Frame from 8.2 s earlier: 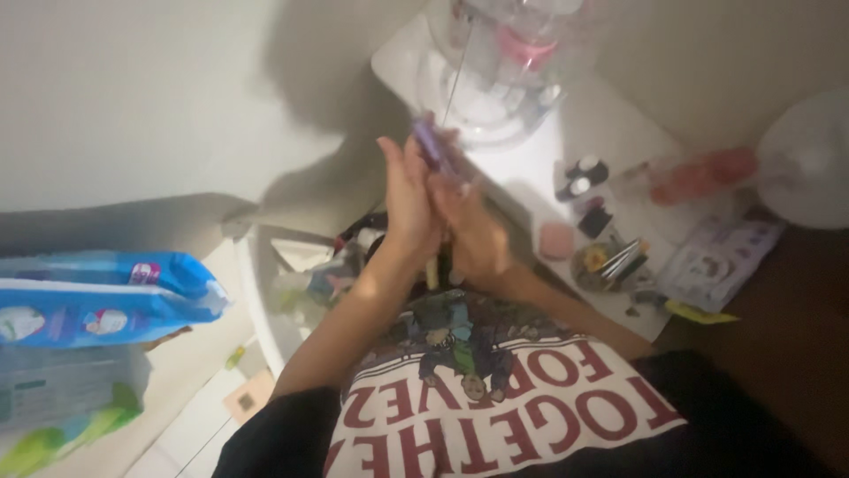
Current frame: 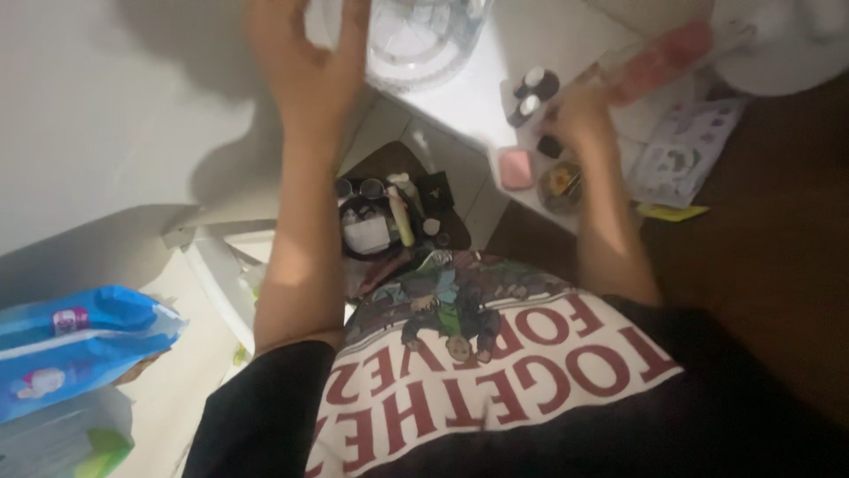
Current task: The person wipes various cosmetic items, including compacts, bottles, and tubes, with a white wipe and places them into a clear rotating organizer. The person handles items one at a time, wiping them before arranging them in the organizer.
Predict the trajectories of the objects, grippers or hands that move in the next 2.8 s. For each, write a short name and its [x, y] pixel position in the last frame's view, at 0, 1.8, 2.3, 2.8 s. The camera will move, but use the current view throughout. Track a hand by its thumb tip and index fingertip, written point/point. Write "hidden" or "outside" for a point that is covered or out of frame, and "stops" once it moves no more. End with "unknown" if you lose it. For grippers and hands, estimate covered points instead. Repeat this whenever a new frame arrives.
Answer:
white wipe: hidden [490, 120] [439, 132] [423, 145]

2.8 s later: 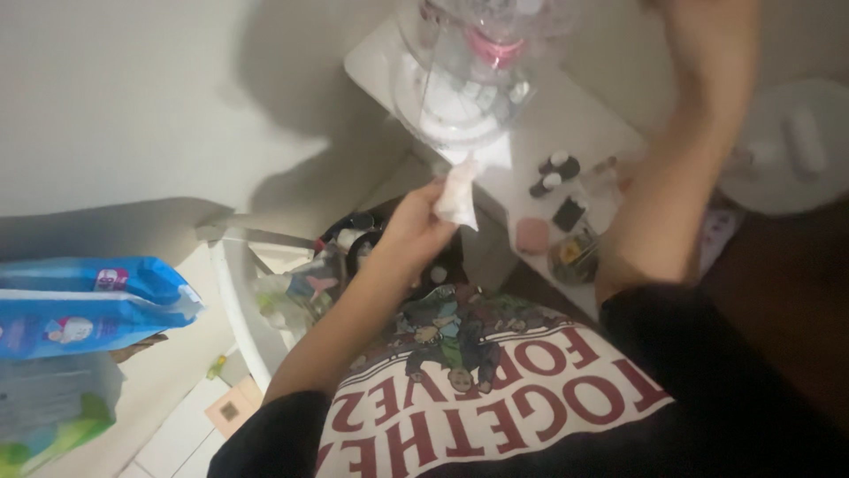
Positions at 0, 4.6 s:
white wipe: [458, 194] [490, 119]
clear rotating organizer: [475, 66] [478, 3]
left hand: [457, 199]/[468, 175] [509, 43]/[488, 44]
right hand: [658, 20]/[652, 5] outside

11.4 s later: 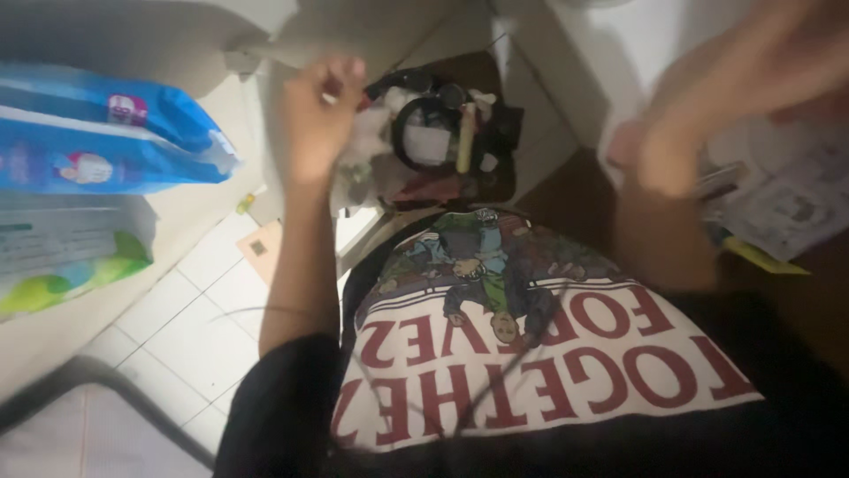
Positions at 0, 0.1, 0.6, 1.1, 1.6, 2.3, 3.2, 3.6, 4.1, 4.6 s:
white wipe: hidden hidden [393, 204] [397, 179] hidden hidden hidden outside [581, 42] outside
white pump bottle: [484, 109] [484, 109] [475, 109] [494, 85] [503, 84] outside [480, 22] [487, 56] [492, 64] [511, 68]
left hand: [361, 70]/[354, 73] [369, 109]/[362, 109] [404, 160]/[400, 159] [416, 138]/[406, 125] [538, 103]/[486, 11] [477, 17]/outside [501, 61]/outside [495, 100]/[486, 22] [489, 104]/[488, 30] [505, 114]/[501, 28]

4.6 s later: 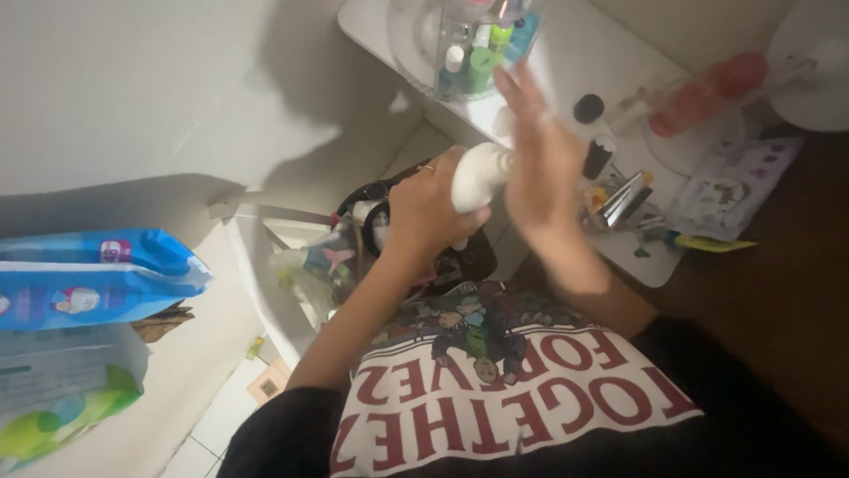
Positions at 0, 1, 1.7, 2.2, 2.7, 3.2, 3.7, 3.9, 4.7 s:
white wipe: [505, 126] [754, 137] [730, 124] hidden hidden hidden hidden hidden [453, 123]
white pump bottle: [479, 178] [613, 66] [571, 103] [604, 103] stops
small yellow bottle: [438, 216] [438, 216] [438, 216] [438, 216] [438, 216] [431, 221] [431, 230] [418, 226] [465, 193]
left hand: [484, 211]/[464, 153] [628, 85]/[596, 41] [574, 125]/[532, 74] [409, 224]/[404, 225] [435, 224]/[429, 224] [429, 219]/[424, 232] [415, 236]/[422, 232] [417, 233]/[427, 219] [473, 179]/[441, 164]
right hand: [557, 85]/[518, 65] [710, 150]/[769, 119] [719, 146]/[757, 126] [706, 149]/[724, 135] [664, 130]/[686, 93] [648, 116]/[676, 88] [647, 146]/[667, 114] [691, 122]/[712, 96] [473, 124]/[467, 113]

